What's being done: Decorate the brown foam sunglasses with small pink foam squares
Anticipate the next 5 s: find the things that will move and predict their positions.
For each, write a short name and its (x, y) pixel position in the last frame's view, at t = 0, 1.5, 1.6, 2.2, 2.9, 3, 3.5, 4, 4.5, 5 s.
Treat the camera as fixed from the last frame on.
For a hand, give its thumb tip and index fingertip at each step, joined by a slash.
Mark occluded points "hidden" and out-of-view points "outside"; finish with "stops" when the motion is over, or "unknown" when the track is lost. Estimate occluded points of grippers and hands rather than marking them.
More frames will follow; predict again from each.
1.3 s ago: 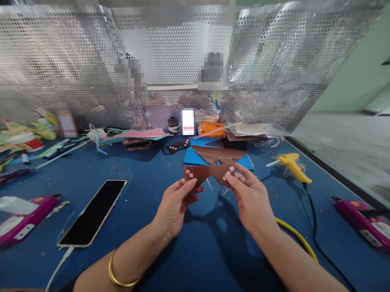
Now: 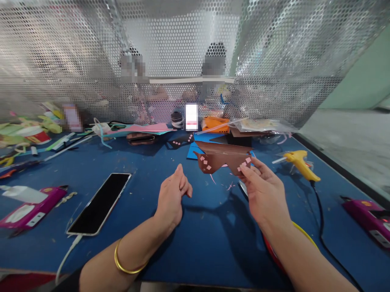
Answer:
brown foam sunglasses with pink squares: (224, 161) (225, 163) (224, 162) (216, 169) (213, 168) (215, 173) (206, 183) stops
left hand: (184, 164)/(183, 190) (189, 167)/(188, 172) (186, 165)/(187, 179) (194, 167)/(199, 173) (191, 167)/(192, 170) (192, 168)/(195, 172) (199, 175)/(203, 182) stops
right hand: (243, 164)/(249, 157) (242, 165)/(251, 157) (242, 165)/(251, 157) (233, 169)/(241, 161) (236, 167)/(248, 155) (240, 164)/(253, 147) (205, 175)/(208, 182) (212, 170)/(208, 177) (212, 175)/(208, 181) (209, 175)/(206, 180)

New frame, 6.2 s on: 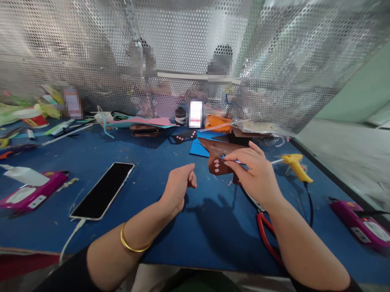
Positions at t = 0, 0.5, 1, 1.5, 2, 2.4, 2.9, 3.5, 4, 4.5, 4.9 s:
brown foam sunglasses with pink squares: (223, 165) (212, 173) (215, 166) (216, 169) (209, 178) (210, 178) (210, 176) (213, 174) (187, 159) (182, 162) (182, 162)
left hand: (197, 164)/(191, 180) (210, 170)/(209, 159) (198, 158)/(191, 151) (193, 155)/(197, 158) (197, 167)/(198, 171) (195, 167)/(194, 172) (192, 161)/(196, 163) (211, 171)/(211, 176) (184, 157)/(183, 161) (179, 144)/(179, 145) (228, 181)/(223, 188)
right hand: (229, 160)/(224, 163) (217, 166)/(211, 169) (242, 161)/(236, 161) (234, 170)/(234, 151) (226, 178)/(223, 159) (224, 181)/(223, 161) (239, 173)/(232, 164) (241, 169)/(236, 162) (240, 170)/(235, 164) (240, 169)/(235, 164) (244, 166)/(239, 162)

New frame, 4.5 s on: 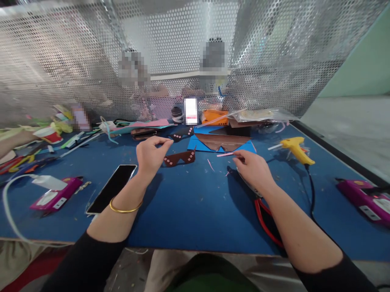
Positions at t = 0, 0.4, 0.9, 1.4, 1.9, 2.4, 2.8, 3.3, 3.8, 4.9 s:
left hand: (172, 141)/(173, 143) (221, 171)/(216, 178) (229, 188)/(226, 189) (227, 188)/(219, 188) (222, 175)/(218, 182) (219, 172)/(219, 182) (224, 179)/(218, 183) (223, 179)/(215, 181) (218, 171)/(216, 178) (215, 169)/(213, 158)
right hand: (236, 159)/(232, 155) (239, 155)/(235, 153) (232, 161)/(227, 157) (230, 162)/(226, 159) (229, 163)/(225, 160) (229, 163)/(225, 160) (229, 163)/(224, 161) (229, 163)/(224, 161) (228, 164)/(223, 161) (227, 158)/(225, 161)

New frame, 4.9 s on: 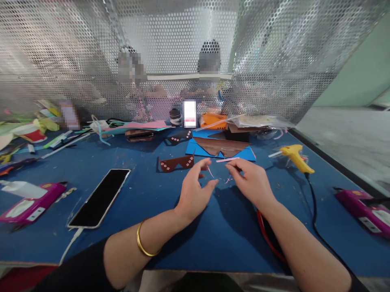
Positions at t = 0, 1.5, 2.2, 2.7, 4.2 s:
brown foam sunglasses with pink squares: (177, 163) (177, 163) (177, 163) (175, 145) (178, 135)

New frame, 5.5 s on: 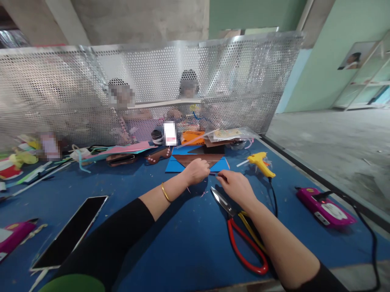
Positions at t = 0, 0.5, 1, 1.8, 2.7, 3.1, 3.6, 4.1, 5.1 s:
pink foam strip: (213, 174) (200, 187) (192, 203) (187, 191) (189, 186) (194, 187) (196, 187) (195, 189) (198, 192)
left hand: (207, 174)/(206, 178) (199, 183)/(200, 187) (194, 196)/(194, 206) (188, 190)/(188, 193) (191, 191)/(193, 193) (193, 197)/(197, 199) (197, 198)/(199, 198) stops
right hand: (219, 177)/(217, 178) (217, 174)/(213, 177) (192, 189)/(194, 191) (194, 194)/(188, 196) (192, 193)/(192, 196) (195, 190)/(195, 192) (194, 189)/(196, 192) (194, 187)/(198, 183) (197, 184)/(201, 181)

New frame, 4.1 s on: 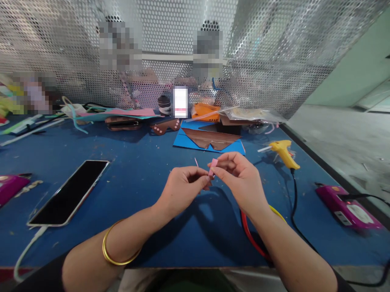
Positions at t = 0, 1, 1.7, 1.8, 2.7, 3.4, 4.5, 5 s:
pink foam strip: (213, 168) (215, 172) (210, 181) (209, 176) (190, 158) (184, 156) (181, 163) (181, 163)
scissors with red and yellow handles: (244, 214) (244, 214) (244, 214) (244, 214) (247, 202) (228, 238) (199, 246) (198, 251)
left hand: (212, 176)/(214, 180) (216, 178)/(217, 179) (213, 174)/(212, 188) (213, 171)/(211, 186) (191, 152)/(192, 156) (182, 150)/(181, 152) (180, 159)/(179, 161) (179, 160)/(181, 162)
right hand: (213, 167)/(218, 162) (217, 164)/(221, 160) (214, 167)/(214, 163) (217, 164)/(215, 158) (265, 222)/(257, 202) (221, 268)/(215, 209) outside/(190, 226) outside/(188, 234)

